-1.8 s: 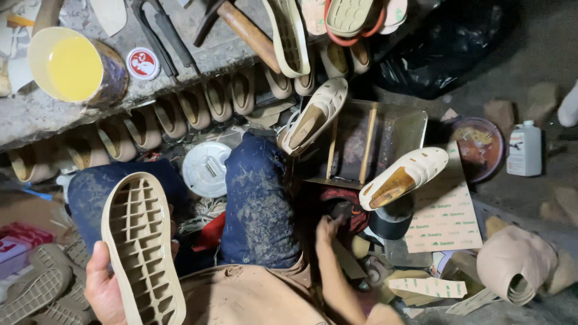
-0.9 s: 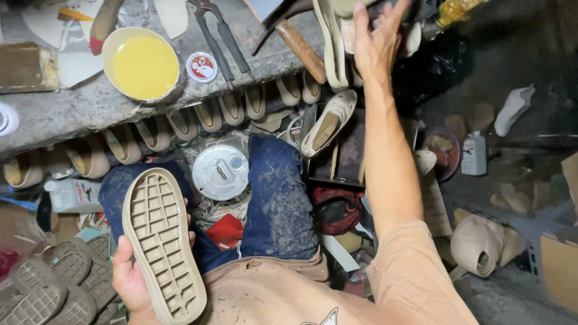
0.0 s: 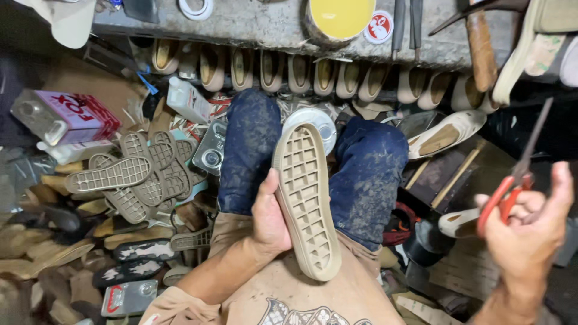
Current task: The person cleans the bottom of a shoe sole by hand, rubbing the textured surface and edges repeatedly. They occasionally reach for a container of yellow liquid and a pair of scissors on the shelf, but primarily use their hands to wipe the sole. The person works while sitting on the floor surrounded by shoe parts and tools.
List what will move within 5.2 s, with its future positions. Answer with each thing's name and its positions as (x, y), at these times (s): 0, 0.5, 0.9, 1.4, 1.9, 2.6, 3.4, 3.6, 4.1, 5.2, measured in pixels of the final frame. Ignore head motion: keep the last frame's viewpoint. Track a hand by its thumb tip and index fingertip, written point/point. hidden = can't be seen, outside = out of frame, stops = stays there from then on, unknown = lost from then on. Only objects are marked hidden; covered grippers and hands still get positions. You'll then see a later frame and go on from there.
beige rubber shoe sole with grid pattern: (305, 200) (288, 231) (282, 230) (281, 230) (279, 231) (278, 233) (285, 238) (289, 229) (279, 210) (295, 201)
red-handled scissors: (518, 173) (321, 241) (310, 238) (308, 237) (308, 238) (306, 239) (318, 244) (381, 233) outside outside
left hand: (273, 180)/(308, 169) (260, 224)/(287, 204) (260, 233)/(289, 205) (259, 235)/(289, 203) (257, 235)/(288, 205) (257, 238)/(287, 214) (257, 234)/(292, 205) (250, 220)/(278, 194) (239, 190)/(266, 170) (260, 183)/(287, 163)
right hand: (481, 205)/(540, 179) (323, 272)/(348, 216) (309, 270)/(335, 213) (309, 267)/(332, 213) (309, 265)/(330, 215) (307, 265)/(329, 216) (317, 273)/(336, 217) (363, 263)/(411, 205) (562, 113)/outside (406, 35)/outside

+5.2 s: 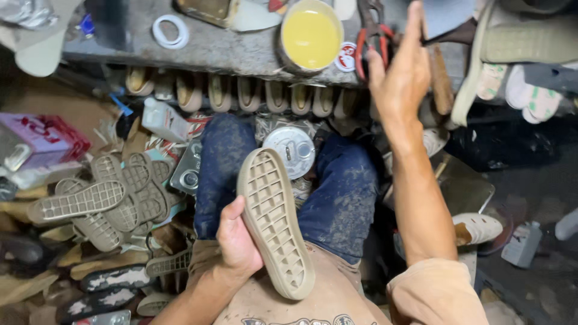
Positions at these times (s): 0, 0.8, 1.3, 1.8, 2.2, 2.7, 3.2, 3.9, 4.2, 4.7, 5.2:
beige rubber shoe sole with grid pattern: (275, 221) (255, 230) (238, 211) (225, 198) (228, 174) (244, 175) (253, 189) (225, 171) (190, 171) (145, 306) (235, 272)
red-handled scissors: (372, 31) (371, 44) stops
left hand: (239, 205)/(266, 183) (249, 232)/(269, 193) (201, 188)/(237, 176) (191, 182)/(239, 175) (204, 173)/(239, 165) (222, 171)/(240, 144) (232, 184)/(252, 154) (201, 194)/(223, 155) (178, 221)/(200, 160) (100, 303)/(138, 193) (220, 241)/(246, 204)
right hand: (373, 65)/(419, 19) (262, 185)/(305, 140) (384, 182)/(407, 154) (319, 96)/(340, 53) (314, 80)/(333, 44) (286, 226)/(269, 210) (291, 230)/(274, 224) (277, 247)/(258, 251) (267, 244)/(249, 250) (261, 257)/(252, 248) (289, 194)/(283, 197)

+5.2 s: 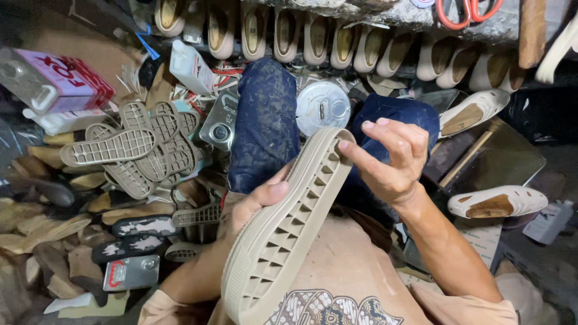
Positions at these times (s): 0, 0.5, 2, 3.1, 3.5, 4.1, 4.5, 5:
beige rubber shoe sole with grid pattern: (289, 226) (295, 207) (286, 114) (312, 164) (312, 160) (310, 148) (300, 127) (279, 112)
left hand: (276, 193)/(297, 157) (296, 197)/(306, 137) (258, 126)/(275, 89) (288, 190)/(303, 126) (284, 191)/(299, 121) (282, 176)/(295, 114) (266, 169)/(276, 100) (247, 171)/(254, 96)
right hand: (350, 147)/(343, 150) (351, 166)/(332, 166) (406, 24)/outside (368, 139)/(350, 136) (349, 149)/(332, 144) (342, 173)/(326, 166) (324, 196)/(308, 197) (309, 197)/(298, 191)

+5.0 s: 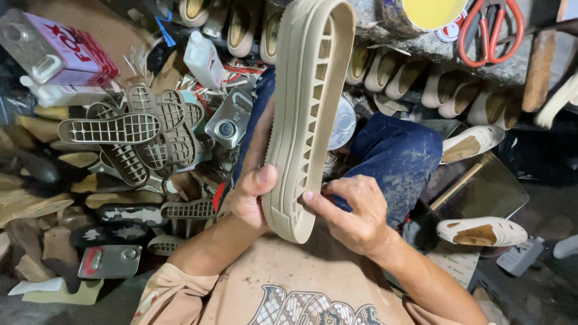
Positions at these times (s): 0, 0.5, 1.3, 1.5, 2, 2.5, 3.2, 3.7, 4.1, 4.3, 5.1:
beige rubber shoe sole with grid pattern: (307, 122) (256, 128) (260, 102) (276, 96) (282, 77) (304, 120) (272, 283) (275, 272) (282, 258) (285, 135) (298, 147)
left hand: (272, 175)/(280, 103) (255, 216)/(228, 156) (244, 144)/(256, 92) (252, 123)/(286, 107) (257, 120)/(290, 96) (280, 200)/(294, 131) (233, 313)/(238, 295) outside/(266, 270) (245, 281)/(266, 243) (261, 182)/(277, 141) (277, 137)/(306, 133)
right hand: (320, 206)/(311, 199) (327, 205)/(313, 198) (414, 54)/outside (394, 45)/outside (422, 122)/(428, 96) (354, 232)/(334, 229) (335, 252)/(314, 237) (322, 245)/(303, 228) (326, 277)/(306, 255) (422, 142)/(468, 110) (432, 44)/outside

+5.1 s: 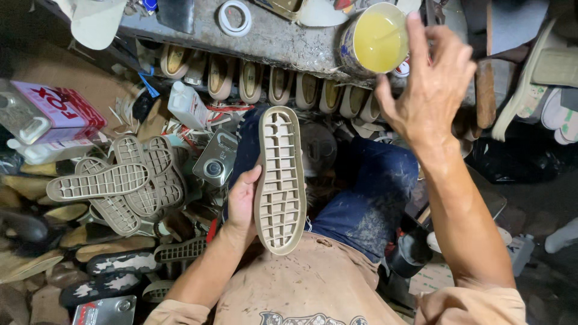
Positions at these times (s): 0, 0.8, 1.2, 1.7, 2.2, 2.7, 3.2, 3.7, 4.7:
beige rubber shoe sole with grid pattern: (280, 181) (292, 208) (299, 220) (277, 194) (271, 192) (254, 184) (278, 191) (294, 211) (286, 210)
left hand: (259, 174)/(286, 167) (272, 207)/(293, 179) (281, 222)/(292, 182) (256, 207)/(287, 185) (249, 204)/(272, 175) (237, 185)/(266, 156) (244, 165)/(289, 148) (261, 182)/(306, 177) (247, 195)/(288, 174)
right hand: (384, 82)/(415, 35) (295, 284)/(295, 229) (292, 249)/(300, 185) (281, 283)/(286, 215) (297, 273)/(294, 220) (359, 92)/(381, 40) (384, 123)/(398, 107) (302, 245)/(288, 200) (280, 242)/(283, 183)

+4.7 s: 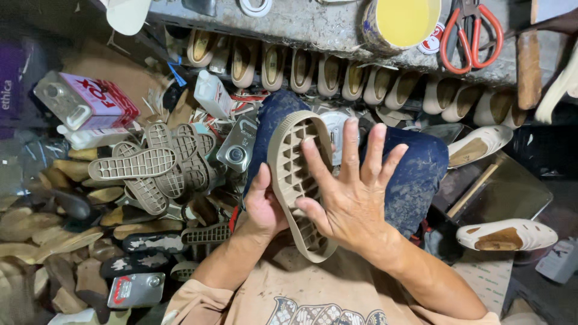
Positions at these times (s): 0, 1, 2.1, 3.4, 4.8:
beige rubber shoe sole with grid pattern: (303, 185) (305, 179) (325, 204) (311, 211) (324, 197)
left hand: (264, 168)/(305, 150) (278, 152)/(313, 153) (305, 173)/(338, 180) (299, 178)/(347, 184) (304, 165)/(336, 170)
right hand: (294, 213)/(299, 155) (463, 179)/(495, 131) (391, 304)/(309, 226) (512, 148)/(506, 103) (371, 163)/(408, 143)

